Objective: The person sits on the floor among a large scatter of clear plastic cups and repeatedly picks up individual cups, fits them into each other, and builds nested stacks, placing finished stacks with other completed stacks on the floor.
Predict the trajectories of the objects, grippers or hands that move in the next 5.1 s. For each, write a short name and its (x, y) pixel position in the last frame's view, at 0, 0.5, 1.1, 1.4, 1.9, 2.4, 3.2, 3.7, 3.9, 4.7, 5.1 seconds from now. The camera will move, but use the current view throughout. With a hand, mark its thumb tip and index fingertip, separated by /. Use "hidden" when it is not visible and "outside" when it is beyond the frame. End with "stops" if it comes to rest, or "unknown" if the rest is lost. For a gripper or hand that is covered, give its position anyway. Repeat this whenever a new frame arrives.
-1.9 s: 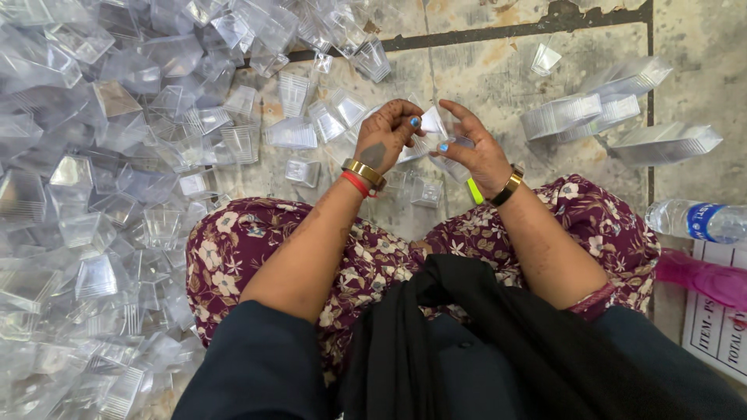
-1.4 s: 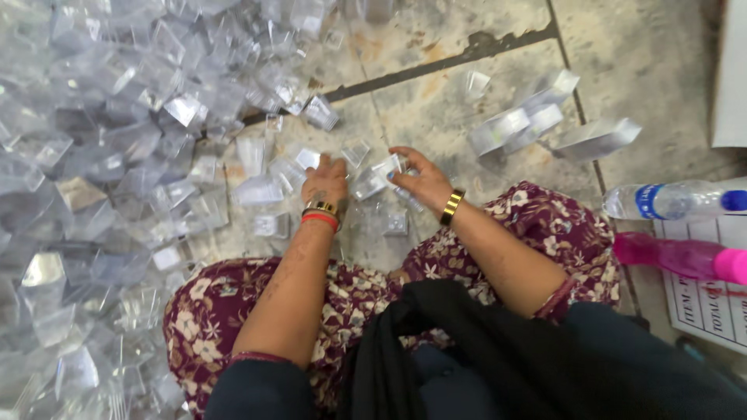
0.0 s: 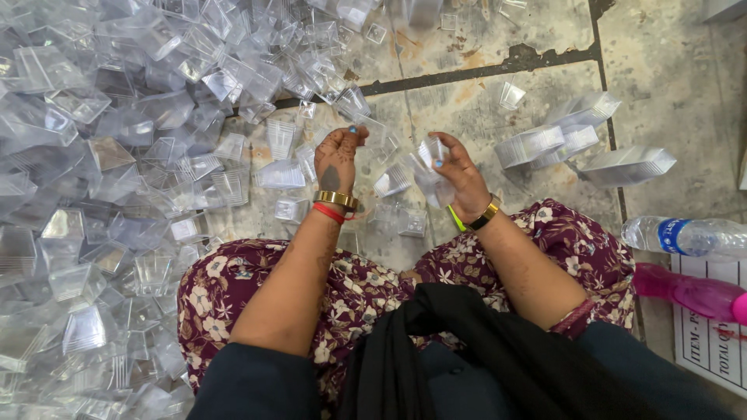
stack of nested clear plastic cups: (432, 175) (427, 195) (433, 184) (434, 192) (431, 196) (422, 185) stops
clear plastic cup: (376, 136) (404, 154) hidden hidden hidden hidden hidden hidden hidden hidden hidden
clear plastic cup: hidden hidden (378, 153) (378, 153) (388, 144) (407, 166) (406, 165) (403, 161) (405, 162) (402, 169) (386, 147)
left hand: (355, 130)/(364, 131) (405, 168)/(405, 166) (387, 181)/(403, 160) (376, 191)/(369, 176) (377, 150)/(379, 139) (400, 170)/(404, 159) (395, 161)/(397, 148) (387, 154)/(389, 143) (391, 159)/(392, 150) (388, 155)/(390, 149) (367, 139)/(368, 140)
right hand: (435, 167)/(434, 137) (420, 176)/(420, 152) (437, 165)/(439, 151) (433, 172)/(439, 164) (424, 184)/(425, 147) (421, 181)/(415, 161) (420, 181)/(418, 150) (417, 181)/(416, 151) (418, 180)/(417, 153) (412, 188)/(410, 162) (416, 184)/(415, 153)

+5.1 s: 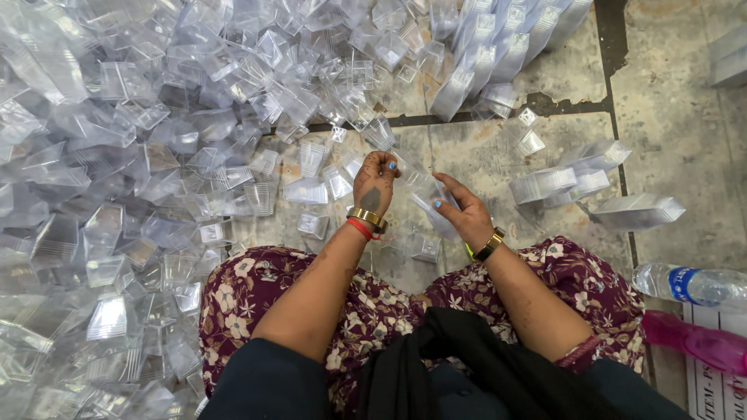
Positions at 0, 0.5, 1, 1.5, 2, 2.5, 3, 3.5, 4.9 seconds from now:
stack of nested clear plastic cups: (435, 208) (437, 208) (442, 204) (448, 220) (444, 218) (443, 226) (445, 216) (424, 222) (440, 228)
clear plastic cup: (410, 169) (401, 163) (399, 160) (399, 157) (397, 167) (428, 204) hidden hidden hidden
left hand: (393, 161)/(394, 162) (380, 157)/(383, 157) (382, 155)/(382, 158) (385, 155)/(389, 153) (408, 169)/(398, 154) (419, 198)/(423, 193) (377, 213)/(372, 195) (425, 185)/(411, 173) (385, 192)/(393, 170)
right hand: (435, 205)/(436, 176) (438, 198)/(438, 173) (445, 195)/(446, 168) (453, 187)/(449, 184) (441, 193)/(439, 182) (437, 206)/(439, 182) (439, 196)/(441, 176) (420, 225)/(418, 198) (448, 195)/(440, 190)

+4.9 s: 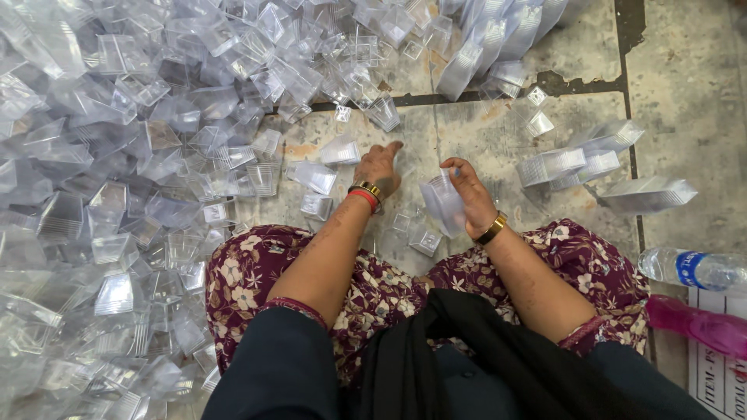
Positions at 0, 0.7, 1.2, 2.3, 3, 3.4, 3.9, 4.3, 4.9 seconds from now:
stack of nested clear plastic cups: (444, 204) (435, 201) (446, 203) (447, 203) (445, 198) (446, 198) (447, 198) (447, 198) (440, 178)
clear plastic cup: hidden hidden hidden (404, 130) (427, 143) (424, 139) (434, 164) hidden hidden
left hand: (389, 170)/(397, 147) (428, 188)/(417, 170) (358, 153)/(358, 145) (395, 129)/(393, 133) (413, 143)/(413, 137) (411, 141)/(413, 136) (419, 158)/(424, 155) (434, 180)/(434, 160) (436, 198)/(439, 151)
right hand: (453, 170)/(444, 166) (430, 189)/(428, 175) (445, 177)/(446, 167) (444, 175)/(445, 167) (441, 176)/(442, 168) (443, 172)/(442, 165) (445, 170)/(445, 163) (455, 163)/(447, 156) (459, 167)/(443, 169)

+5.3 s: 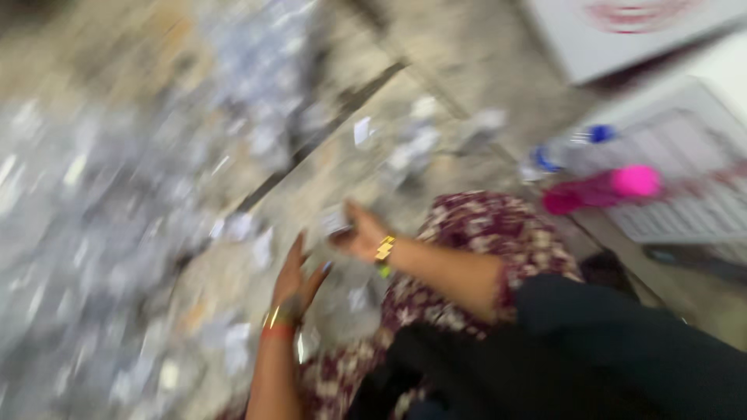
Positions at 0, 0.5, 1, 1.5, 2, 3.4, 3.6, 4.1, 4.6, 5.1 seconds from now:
stack of nested clear plastic cups: (336, 220) (326, 201) (318, 221) (324, 273) (324, 273) (310, 247) (356, 221) (360, 215) (361, 180) (362, 151)
left hand: (328, 269)/(299, 234) (348, 315)/(346, 277) (310, 293)/(304, 270) (294, 296)/(287, 283) (336, 304)/(313, 292) (298, 279)/(284, 261) (337, 289)/(318, 259) (298, 290)/(259, 265) (254, 250)/(224, 228) (259, 220)/(246, 203)
right hand: (346, 196)/(327, 211) (320, 220)/(330, 184) (321, 240)/(322, 198) (357, 271)/(353, 245) (385, 297)/(371, 275) (309, 275)/(299, 244) (339, 253)/(358, 224) (342, 257)/(364, 217) (246, 202)/(260, 151) (247, 146)/(265, 96)

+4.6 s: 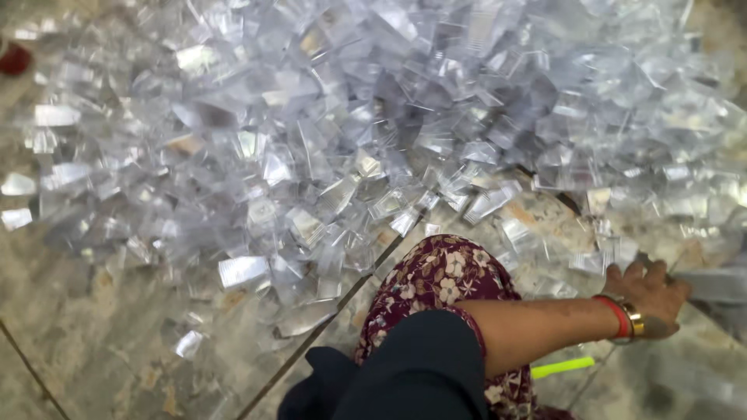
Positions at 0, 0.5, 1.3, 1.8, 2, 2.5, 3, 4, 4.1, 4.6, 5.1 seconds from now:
clear plastic cup: hidden hidden (710, 300) (710, 300) (710, 300) outside hidden hidden hidden hidden hidden
left hand: (675, 327)/(687, 291) (663, 306)/(669, 286) (645, 320)/(661, 298) (637, 333)/(655, 308) (640, 336)/(654, 308) (634, 343)/(653, 316) (620, 376)/(625, 353) (558, 354)/(563, 336) (556, 365)/(563, 341) (544, 388)/(545, 368) (589, 359)/(596, 341)
right hand: (672, 287)/(739, 300) (728, 279)/outside (704, 319)/(741, 294) (683, 325)/(722, 278) (691, 321)/(729, 270) outside outside outside outside outside outside

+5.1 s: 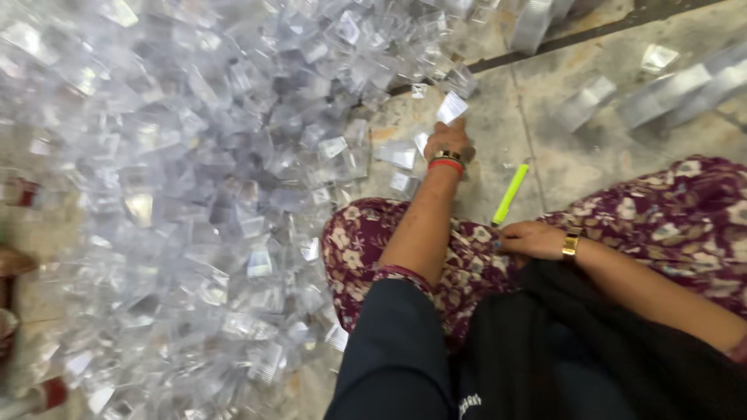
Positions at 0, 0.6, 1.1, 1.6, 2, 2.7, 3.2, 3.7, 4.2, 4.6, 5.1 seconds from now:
left hand: (462, 140)/(460, 124) (459, 156)/(456, 142) (460, 158)/(452, 138) stops
right hand: (499, 246)/(504, 253) (490, 230)/(491, 232) (489, 235)/(489, 236) (487, 232)/(489, 232) (487, 216)/(485, 206) (695, 224)/(734, 119) (672, 225)/(689, 135) (696, 231)/(707, 136) (726, 224)/(716, 116) outside (517, 288)/(531, 282)

